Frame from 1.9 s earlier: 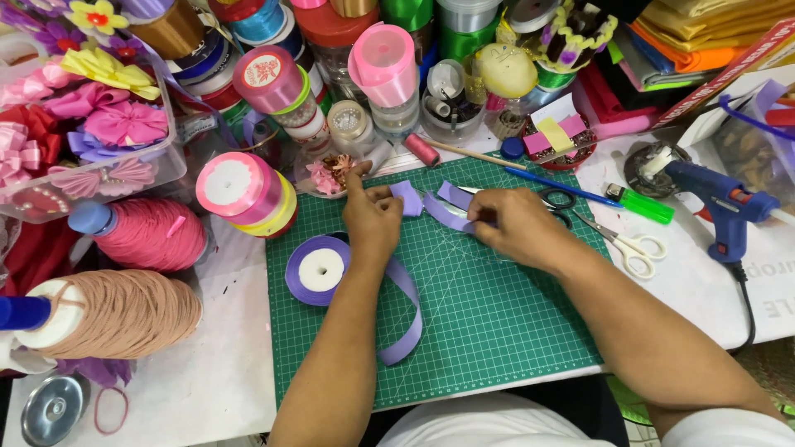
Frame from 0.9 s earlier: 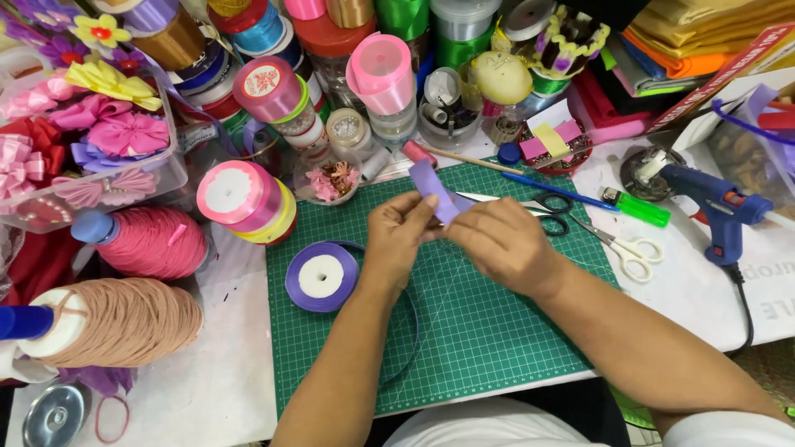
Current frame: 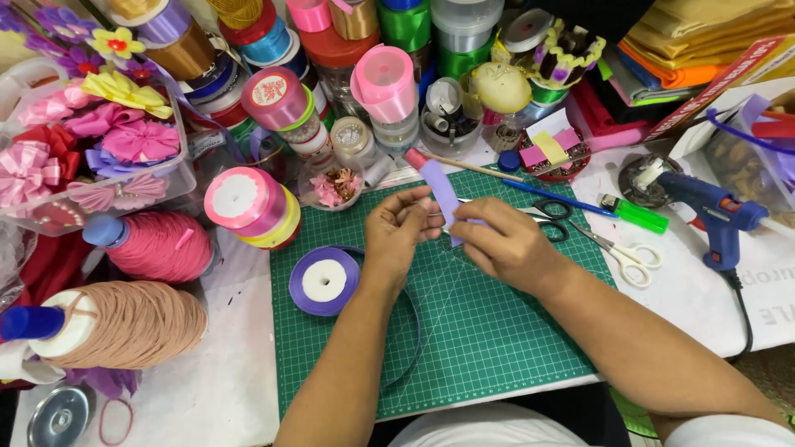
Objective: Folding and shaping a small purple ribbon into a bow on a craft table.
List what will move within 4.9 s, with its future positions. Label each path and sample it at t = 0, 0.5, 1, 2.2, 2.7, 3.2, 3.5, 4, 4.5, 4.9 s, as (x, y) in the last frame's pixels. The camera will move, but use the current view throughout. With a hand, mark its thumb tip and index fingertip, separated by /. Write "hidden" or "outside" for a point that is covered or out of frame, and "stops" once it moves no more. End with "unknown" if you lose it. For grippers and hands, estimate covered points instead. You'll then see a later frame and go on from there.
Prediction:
purple ribbon strip: (445, 199) (430, 197) (439, 201) (438, 214) (448, 228) (459, 201) (457, 202) (460, 204) (456, 206) (464, 203)
left hand: (427, 202)/(429, 190) (429, 202)/(430, 197) (437, 201)/(432, 197) (451, 211)/(430, 183) (456, 232)/(424, 159) (461, 215)/(421, 176) (454, 213)/(415, 175) (456, 215)/(411, 178) (465, 220)/(410, 180) (453, 224)/(425, 174)
right hand: (460, 230)/(450, 231) (445, 243)/(431, 242) (463, 212)/(463, 202) (443, 232)/(452, 202) (460, 231)/(457, 225) (473, 199)/(474, 192) (469, 203)/(477, 197) (472, 200)/(482, 202) (470, 205)/(480, 203) (474, 199)/(486, 196)

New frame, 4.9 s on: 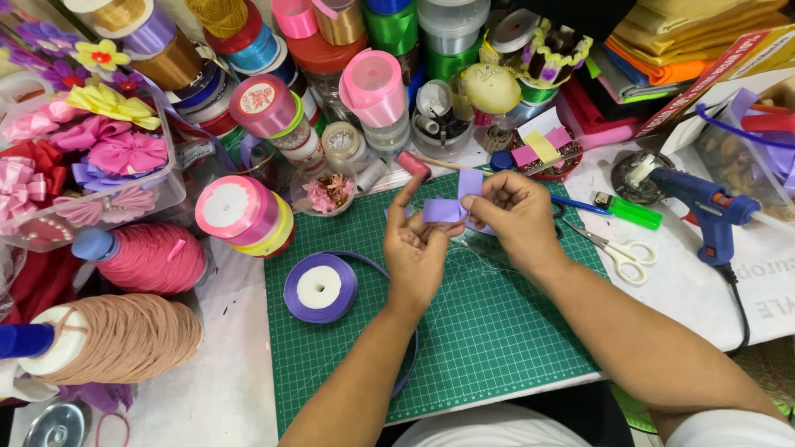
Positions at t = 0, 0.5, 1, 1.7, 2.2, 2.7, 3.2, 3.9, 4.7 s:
purple ribbon strip: (456, 205) (464, 203) (452, 208) (438, 201) (440, 200) (437, 205) (433, 203) (443, 207) (450, 207)
left hand: (445, 226)/(416, 177) (460, 232)/(455, 203) (460, 224)/(448, 221) (443, 212)/(429, 217) (446, 212)/(430, 191) (447, 212)/(435, 198) (439, 209)/(427, 194) (442, 214)/(422, 182) (452, 222)/(419, 186)
right hand: (466, 201)/(478, 197) (464, 212)/(473, 204) (457, 223)/(464, 207) (449, 229)/(452, 206) (448, 222)/(454, 201) (446, 228)/(452, 199) (444, 223)/(446, 205) (461, 207)/(468, 203) (456, 208)/(464, 205)

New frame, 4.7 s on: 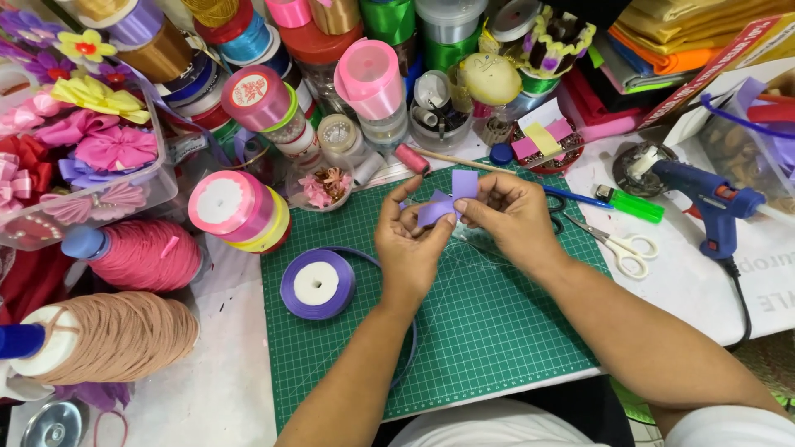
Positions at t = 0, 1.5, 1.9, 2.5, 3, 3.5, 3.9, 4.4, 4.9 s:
purple ribbon strip: (448, 202) (449, 207) (448, 206) (450, 203) (468, 197) (458, 209) (455, 207) stops
left hand: (450, 218)/(417, 181) (443, 213)/(405, 186) (458, 217)/(408, 186) (455, 217)/(409, 190) (442, 217)/(449, 214) (464, 227)/(455, 220) (457, 214)/(452, 218) (441, 209)/(432, 190) (452, 215)/(437, 195)
right hand: (454, 203)/(463, 200) (456, 205)/(469, 205) (456, 205)/(471, 205) (455, 207)/(470, 206) (461, 205)/(477, 203) (461, 226)/(470, 213) (456, 228)/(469, 213) (460, 207)/(472, 196) (456, 207)/(469, 204)

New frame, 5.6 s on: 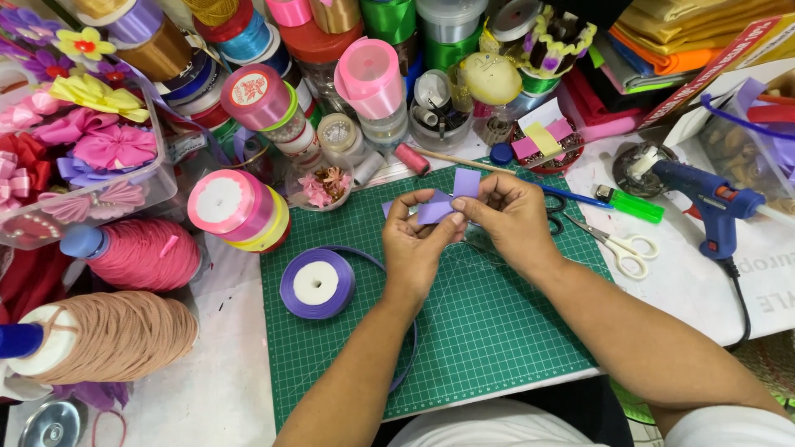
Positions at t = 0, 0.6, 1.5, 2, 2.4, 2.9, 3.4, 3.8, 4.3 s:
purple ribbon strip: (450, 202) (455, 199) (448, 203) (442, 202) (442, 200) (439, 201) (447, 204) (445, 203) (402, 187)
left hand: (459, 218)/(434, 195) (462, 228)/(436, 184) (459, 220)/(449, 217) (456, 220)/(439, 218) (457, 218)/(439, 217) (454, 217)/(421, 186) (455, 215)/(423, 176) (447, 211)/(413, 174) (407, 194)/(364, 158)
right hand: (455, 200)/(467, 201) (458, 201)/(470, 195) (455, 221)/(463, 209) (455, 216)/(450, 212) (457, 214)/(448, 214) (455, 213)/(449, 208) (454, 212)/(453, 207) (453, 214)/(451, 210) (455, 189)/(453, 186)

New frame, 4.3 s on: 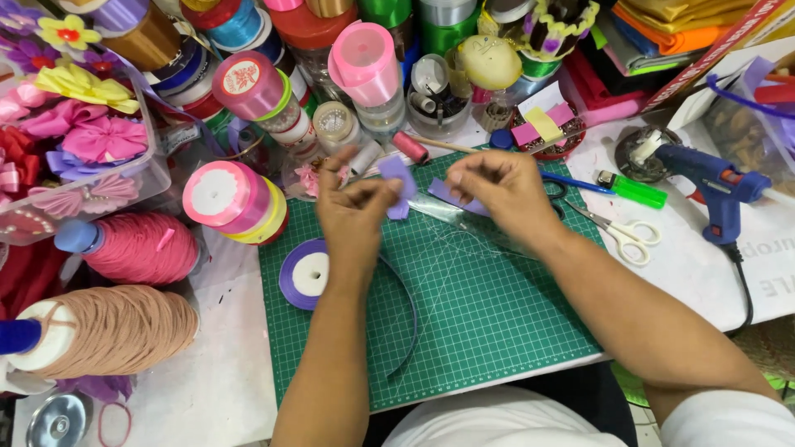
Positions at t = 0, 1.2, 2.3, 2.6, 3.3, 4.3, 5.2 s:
purple ribbon strip: (396, 175) (376, 163) (399, 176) (403, 177) (415, 187) (416, 188) (420, 191)
folded purple ribbon piece: (397, 210) (410, 156) (411, 175) (408, 179) (410, 190) (406, 195) (412, 197)
small metal clip: hidden (457, 148) (456, 164) (459, 171) (460, 180) stops
left hand: (402, 182)/(357, 146) (375, 167)/(348, 144) (403, 184)/(359, 150) (410, 187)/(361, 146) (425, 196)/(374, 146) (422, 194)/(372, 148) (423, 198)/(378, 150)
right hand: (451, 176)/(449, 173) (443, 167)/(460, 142) (438, 188)/(460, 156) (430, 187)/(447, 149) (436, 189)/(445, 152) (431, 189)/(435, 151) (435, 191)/(441, 156)

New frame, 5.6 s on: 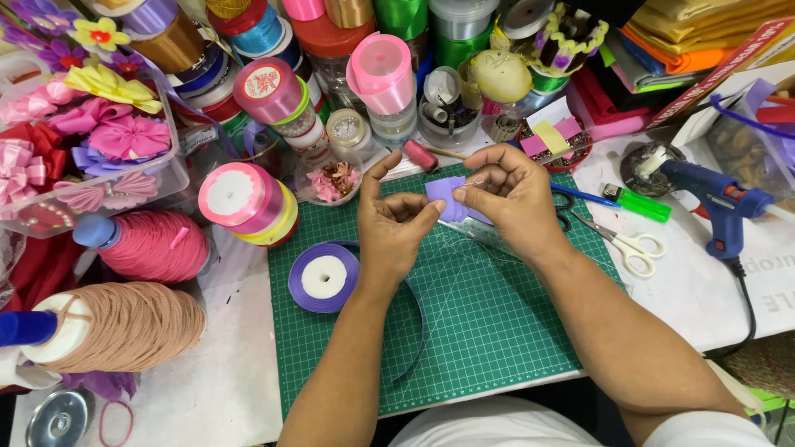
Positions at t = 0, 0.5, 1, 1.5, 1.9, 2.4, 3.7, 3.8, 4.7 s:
purple ribbon strip: (440, 197) (441, 197) (442, 200) (443, 201) (444, 205) (440, 207) (430, 198) (432, 200) (450, 227)
folded purple ribbon piece: (453, 197) (455, 197) (456, 200) (454, 201) (455, 205) (449, 207) (438, 198) (438, 201) (455, 230)
small metal clip: (476, 185) (476, 186) (476, 186) (476, 187) (475, 189) (467, 187) (454, 183) (458, 186) hidden
left hand: (442, 204)/(399, 155) (444, 204)/(400, 157) (445, 205)/(403, 157) (447, 207)/(406, 157) (447, 208)/(408, 158) (444, 202)/(401, 159) (430, 195)/(386, 171) (429, 195)/(384, 170) (447, 219)/(415, 174)
right hand: (455, 195)/(466, 165) (457, 196)/(468, 165) (455, 200)/(466, 168) (453, 203)/(456, 163) (451, 206)/(455, 170) (450, 210)/(448, 172) (438, 215)/(437, 183) (453, 203)/(451, 174) (480, 210)/(469, 209)

